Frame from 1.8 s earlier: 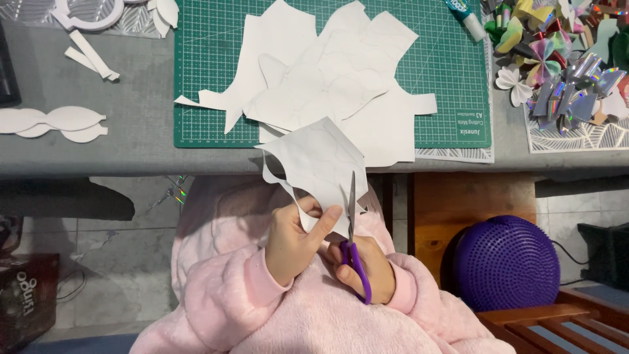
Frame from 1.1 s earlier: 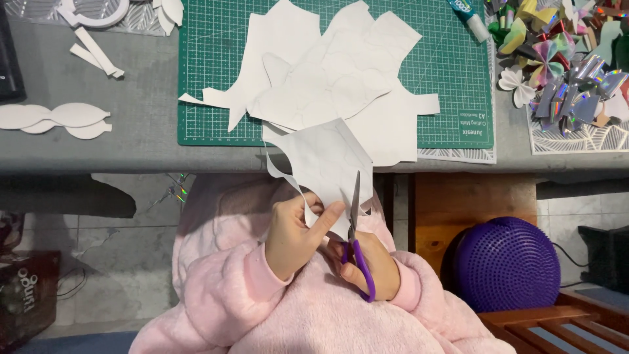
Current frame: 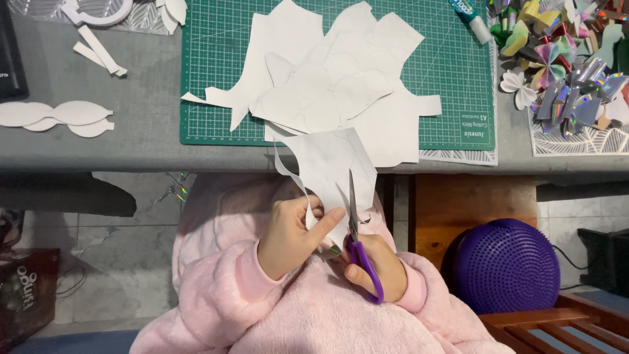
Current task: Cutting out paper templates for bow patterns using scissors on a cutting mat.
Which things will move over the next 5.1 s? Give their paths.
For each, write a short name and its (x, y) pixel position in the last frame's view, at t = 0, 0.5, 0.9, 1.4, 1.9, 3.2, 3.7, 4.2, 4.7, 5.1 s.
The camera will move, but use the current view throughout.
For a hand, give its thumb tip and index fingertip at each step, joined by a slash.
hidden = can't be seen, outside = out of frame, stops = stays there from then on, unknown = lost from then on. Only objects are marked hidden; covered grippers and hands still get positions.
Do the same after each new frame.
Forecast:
white paper bow template: (333, 177) (339, 178) (343, 180) (342, 183) (346, 187) (350, 191) (351, 192) (349, 196) (345, 201) (342, 206)
left hand: (340, 214)/(326, 225) (337, 204)/(328, 213) (339, 210)/(329, 216) (338, 211)/(329, 220) (340, 211)/(330, 219) (339, 212)/(331, 217) (336, 207)/(331, 214) (339, 212)/(330, 218) (340, 211)/(329, 219) (339, 202)/(335, 201)

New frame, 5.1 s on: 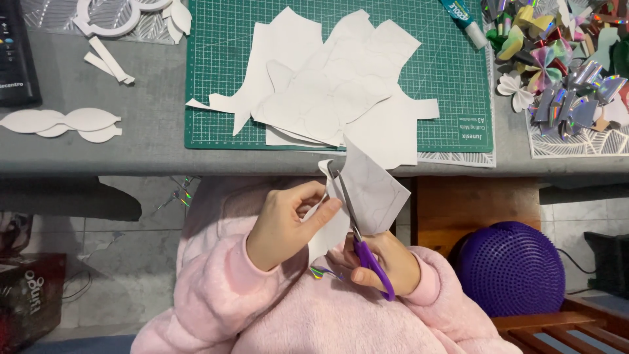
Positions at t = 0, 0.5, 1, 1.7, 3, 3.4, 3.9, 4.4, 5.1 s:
purple-handled scissors: (359, 240) (363, 245) (363, 247) (363, 252) (354, 238) (354, 235) (353, 238) (350, 239) (362, 212)
white paper bow template: (340, 208) (348, 201) (349, 202) (348, 202) (355, 208) (353, 209) (353, 211) (353, 215) (353, 220)
left hand: (337, 204)/(333, 204) (344, 210)/(336, 223) (345, 211)/(335, 223) (346, 212)/(335, 222) (348, 202)/(344, 207) (348, 202)/(344, 211) (344, 200)/(344, 205) (347, 200)/(341, 211) (347, 205)/(337, 216)
right hand: (354, 279)/(365, 268) (344, 269)/(331, 246) (344, 271)/(332, 250) (346, 267)/(335, 256) (329, 249)/(325, 240) (333, 257)/(325, 229) (326, 247)/(320, 231) (331, 252)/(331, 238) (331, 258)/(326, 241)

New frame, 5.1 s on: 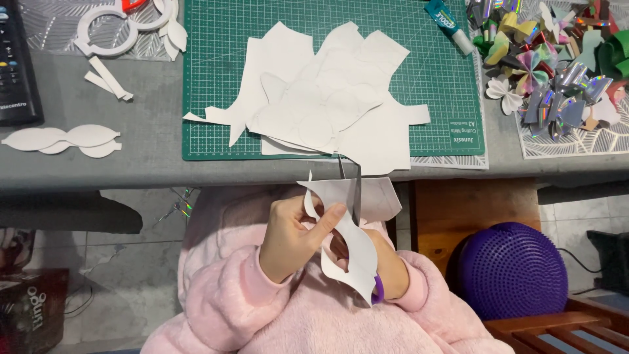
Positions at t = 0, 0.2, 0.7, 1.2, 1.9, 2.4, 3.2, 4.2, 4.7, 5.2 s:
purple-handled scissors: (357, 216) (355, 218) (355, 223) (358, 237) (348, 238) (350, 240) (351, 241) (354, 241) (354, 240) (351, 232)
white paper bow template: (347, 224) (345, 224) (342, 227) (339, 231) (328, 237) (325, 241) (324, 244) (320, 247) (320, 247) (327, 241)
left hand: (340, 210)/(331, 221) (338, 208)/(332, 219) (337, 205)/(323, 223) (336, 208)/(318, 224) (330, 210)/(324, 216) (327, 213)/(325, 218) (331, 215)/(325, 225) (331, 215)/(322, 223) (331, 214)/(325, 221) (332, 205)/(330, 210)
right hand: (328, 263)/(323, 246) (331, 264)/(335, 256) (335, 264)/(332, 265) (338, 264)/(336, 262) (324, 262)/(311, 248) (339, 268)/(342, 261) (338, 271)/(350, 266) (346, 271)/(353, 265) (345, 270)/(355, 266) (335, 265)/(328, 253)

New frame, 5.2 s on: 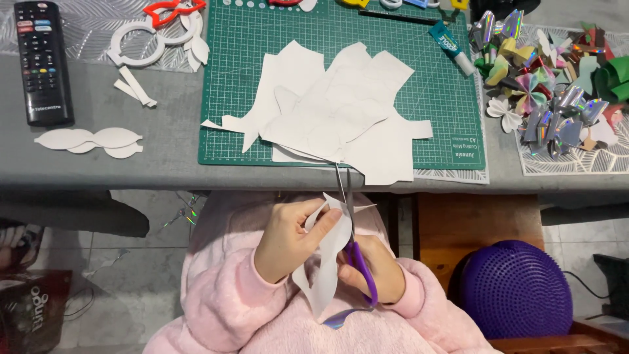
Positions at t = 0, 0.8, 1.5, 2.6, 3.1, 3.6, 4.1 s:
purple-handled scissors: (354, 242) (352, 126) (379, 148) (368, 189) (349, 250) stops
white paper bow template: (330, 248) (317, 155) (315, 186) (321, 171) (319, 167) (323, 175) (323, 175)
white paper offcut: hidden (336, 103) (291, 110) stops
left hand: (336, 214)/(334, 219) (337, 96)/(328, 102) (307, 154)/(291, 121) (319, 207)/(320, 206) (323, 203)/(323, 202) (327, 214)/(329, 211) (328, 216)/(328, 214)
right hand: (337, 272)/(330, 262) (329, 145)/(336, 157) (349, 174)/(352, 175) (339, 213)/(343, 211) (339, 292)/(345, 271) (331, 285)/(340, 264) (333, 283)/(345, 268)

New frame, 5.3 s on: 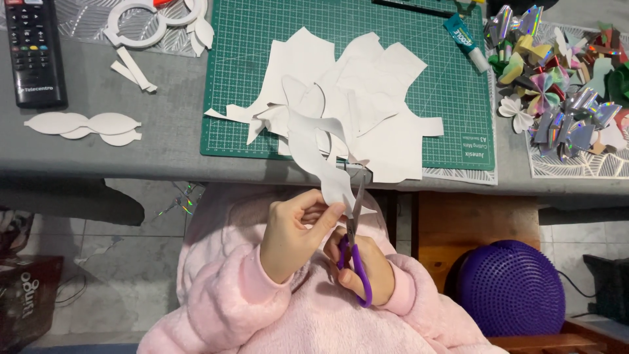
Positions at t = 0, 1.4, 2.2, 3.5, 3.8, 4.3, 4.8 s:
white paper bow template: (327, 174) (326, 178) (328, 178) (329, 184) (330, 185) (330, 189) (331, 192)
left hand: (339, 208)/(339, 210) (335, 211)/(335, 210) (335, 208)/(328, 216) (334, 210)/(319, 221) (333, 210)/(323, 221) (332, 211)/(329, 214) (332, 212)/(333, 213)
right hand: (343, 280)/(339, 264) (344, 279)/(349, 268) (347, 278)/(346, 267) (343, 278)/(350, 269) (341, 281)/(353, 271) (346, 281)/(349, 269) (345, 284)/(356, 273)

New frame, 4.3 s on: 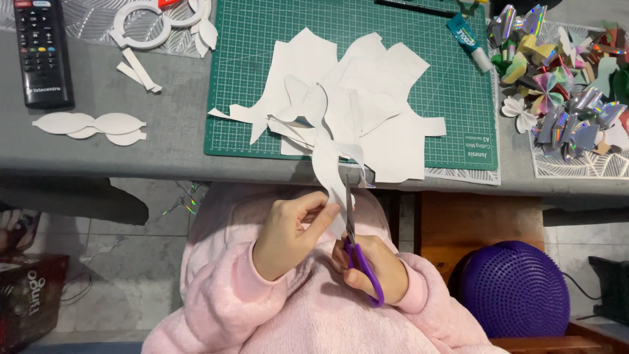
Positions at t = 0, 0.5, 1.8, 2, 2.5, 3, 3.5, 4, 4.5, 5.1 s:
white paper bow template: (333, 187) (334, 190) (335, 202) (337, 204) (337, 207) (336, 207) stops
left hand: (335, 209)/(332, 212) (335, 210)/(336, 211) (332, 218)/(331, 222) (333, 220)/(334, 220) (331, 222)/(333, 221) (333, 223)/(333, 223) (326, 218)/(324, 220) (328, 222)/(331, 220) (328, 222)/(331, 221) (329, 215)/(331, 215)
right hand: (348, 279)/(352, 267) (348, 282)/(359, 271) (355, 288)/(367, 272) (355, 286)/(360, 268) (355, 285)/(370, 268) (353, 286)/(373, 272) (343, 286)/(357, 271) (335, 280)/(336, 267) (334, 278)/(344, 274) (333, 276)/(345, 268)

